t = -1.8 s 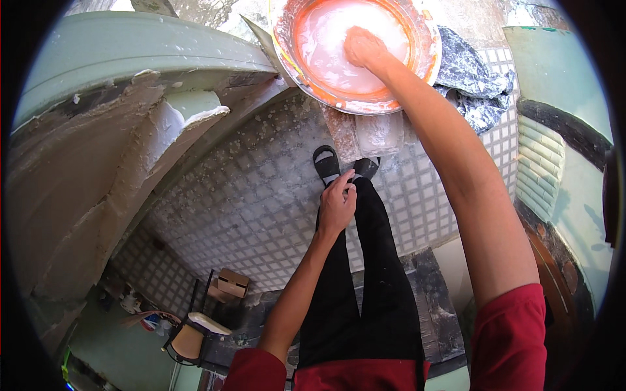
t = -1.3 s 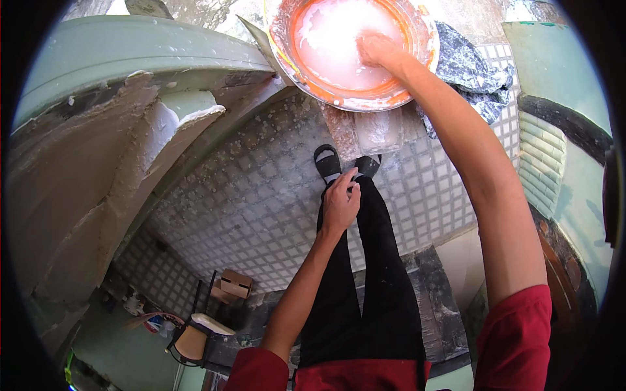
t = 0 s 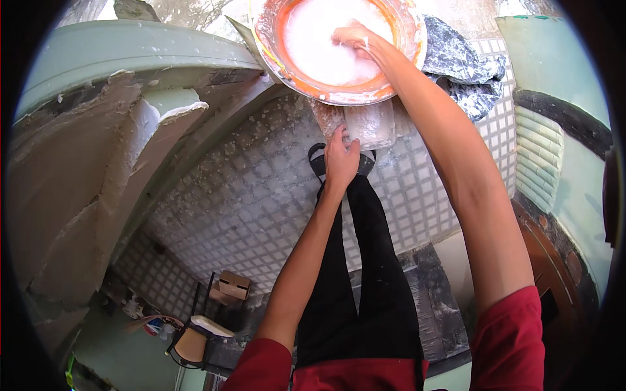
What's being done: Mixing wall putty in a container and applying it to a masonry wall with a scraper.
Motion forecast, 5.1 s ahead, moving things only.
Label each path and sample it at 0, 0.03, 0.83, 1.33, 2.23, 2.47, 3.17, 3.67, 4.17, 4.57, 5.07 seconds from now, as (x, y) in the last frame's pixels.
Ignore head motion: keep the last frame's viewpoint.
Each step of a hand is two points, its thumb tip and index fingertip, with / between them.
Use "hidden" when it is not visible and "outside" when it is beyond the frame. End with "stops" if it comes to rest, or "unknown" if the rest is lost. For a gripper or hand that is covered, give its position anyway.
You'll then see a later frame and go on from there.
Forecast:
red plastic scraper: hidden hidden (406, 52) (411, 140) hidden hidden hidden hidden hidden hidden hidden
clear rectangular putty container: (370, 125) (370, 125) (370, 125) (363, 133) (480, 369) (506, 373) hidden hidden hidden hidden hidden
left hand: (356, 141)/(342, 126) (355, 140)/(343, 126) (344, 131)/(338, 131) (340, 150)/(335, 149) (389, 318)/(373, 252) (430, 349)/(410, 200) outside/(387, 300) outside/(415, 345) outside/(381, 315) outside/(554, 296) outside/(514, 259)
right hand: (326, 36)/(328, 42) (327, 36)/(330, 43) (419, 52)/(419, 51) (424, 146)/(424, 138) unknown

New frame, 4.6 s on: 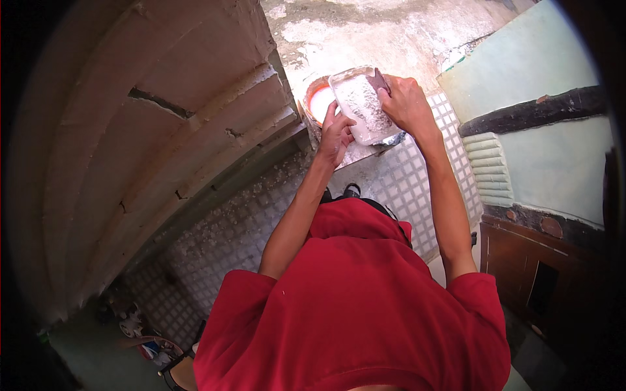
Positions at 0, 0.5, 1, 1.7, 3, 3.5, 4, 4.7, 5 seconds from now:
red plastic scraper: (379, 84) (365, 97) (383, 93) (374, 100) (371, 107) (369, 103) (363, 113) (378, 107) (370, 112)
clear rectangular putty container: (362, 106) (359, 107) (363, 108) (357, 111) (356, 116) (355, 114) (354, 121) stops
left hand: (351, 122)/(344, 98) (350, 122)/(342, 99) (349, 123)/(341, 100) (346, 125)/(338, 102) (344, 128)/(336, 107) (344, 129)/(339, 103) (346, 137)/(340, 111) stops
right hand: (384, 89)/(386, 86) (373, 90)/(375, 87) (388, 87)/(390, 81) (378, 97)/(380, 98) (375, 104)/(376, 105) (376, 100)/(377, 95) (372, 111)/(369, 105) (382, 100)/(383, 92) (375, 108)/(377, 103)

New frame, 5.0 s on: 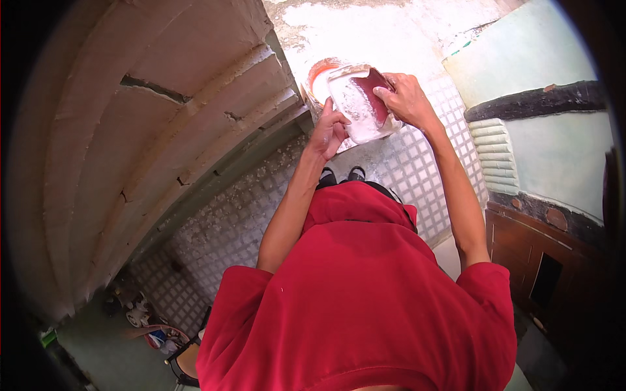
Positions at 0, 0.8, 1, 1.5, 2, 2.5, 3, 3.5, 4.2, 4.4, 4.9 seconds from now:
red plastic scraper: (373, 93) (367, 91) (385, 80) (375, 93) (364, 99) (355, 107) (367, 100) (349, 98) (346, 120) (338, 137) (354, 157)
clear rectangular putty container: (359, 105) (359, 104) (362, 103) (363, 109) (358, 111) (352, 115) (355, 111) (347, 115) (342, 133) (342, 142) (353, 171)
left hand: (347, 118)/(342, 91) (351, 120)/(345, 92) (348, 119)/(341, 92) (351, 125)/(345, 97) (345, 121)/(342, 97) (324, 101)/(344, 97) (326, 97)/(344, 94) (320, 99)/(338, 96) (313, 123)/(330, 113) (313, 135)/(329, 124) (320, 167)/(335, 153)
right hand: (378, 88)/(380, 83) (376, 91)/(372, 85) (392, 78)/(389, 71) (379, 92)/(380, 83) (369, 94)/(371, 95) (356, 106)/(357, 109) (369, 96)/(370, 94) (361, 106)/(356, 97) (355, 122)/(352, 115) (350, 142)/(344, 133) (363, 165)/(353, 153)

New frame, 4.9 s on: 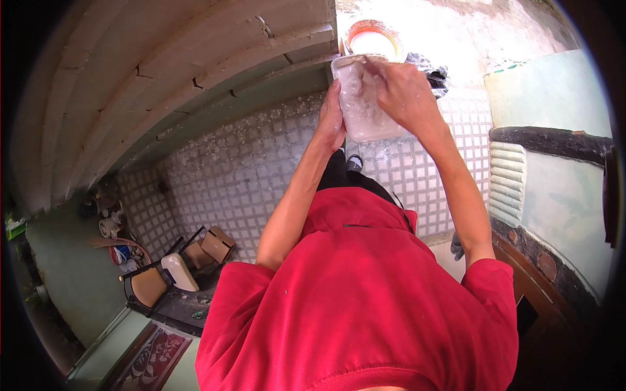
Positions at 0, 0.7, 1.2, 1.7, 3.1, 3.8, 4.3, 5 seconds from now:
red plastic scraper: (372, 71) (352, 116) (335, 105) (306, 88) (300, 78) (291, 77) (260, 95) (264, 88)
clear rectangular putty container: (367, 99) (328, 112) (297, 108) (280, 95) (280, 87) (284, 87) stops
left hand: (335, 80)/(353, 80) (294, 91)/(323, 88) (258, 94)/(286, 88) (241, 84)/(270, 78) (250, 78)/(268, 78) (250, 81)/(269, 76) (254, 86)/(275, 83) (253, 87)/(272, 81)
right hand: (379, 80)/(371, 69) (381, 116)/(353, 108) (370, 108)/(337, 100) (344, 87)/(304, 80) (300, 67)/(309, 62) (294, 69)/(298, 60) (268, 95)/(267, 83) (274, 91)/(269, 79)

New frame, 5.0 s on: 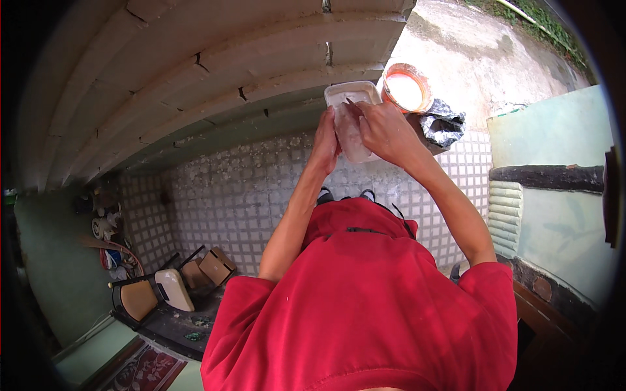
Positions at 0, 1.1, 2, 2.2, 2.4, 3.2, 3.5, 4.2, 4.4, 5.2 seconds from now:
red plastic scraper: (352, 112) (362, 102) (371, 100) (367, 98) (348, 107) (367, 101) (350, 115) (345, 124) (342, 137) (370, 123)
right hand: (365, 117)/(357, 105) (368, 110)/(364, 103) (375, 105)/(374, 101) (373, 106)/(372, 101) (355, 109)/(353, 100) (373, 104)/(373, 98) (365, 119)/(351, 104) (356, 126)/(354, 122) (357, 138)/(354, 133) (375, 119)/(375, 121)

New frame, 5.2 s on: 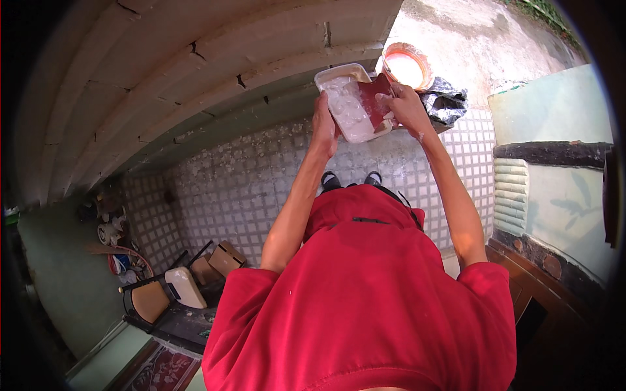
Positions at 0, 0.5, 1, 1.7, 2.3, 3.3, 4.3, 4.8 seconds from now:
red plastic scraper: (375, 100) (375, 101) (373, 102) (379, 91) (366, 92) (376, 77) (352, 87) (376, 71)
clear rectangular putty container: (352, 103) (354, 105) (361, 109) (365, 103) (367, 105) (364, 98) (358, 96) (359, 96)
left hand: (321, 93)/(333, 93) (325, 94)/(338, 94) (334, 95)/(348, 96) (337, 89)/(353, 89) (341, 90)/(356, 90) (336, 85)/(354, 86) (331, 84)/(348, 83) (328, 85)/(346, 84)
right hand: (379, 96)/(379, 98) (376, 98)/(375, 100) (375, 98)/(374, 102) (385, 90)/(384, 83) (374, 92)/(372, 80) (380, 84)/(384, 85) (364, 90)/(361, 85) (384, 80)/(383, 76)

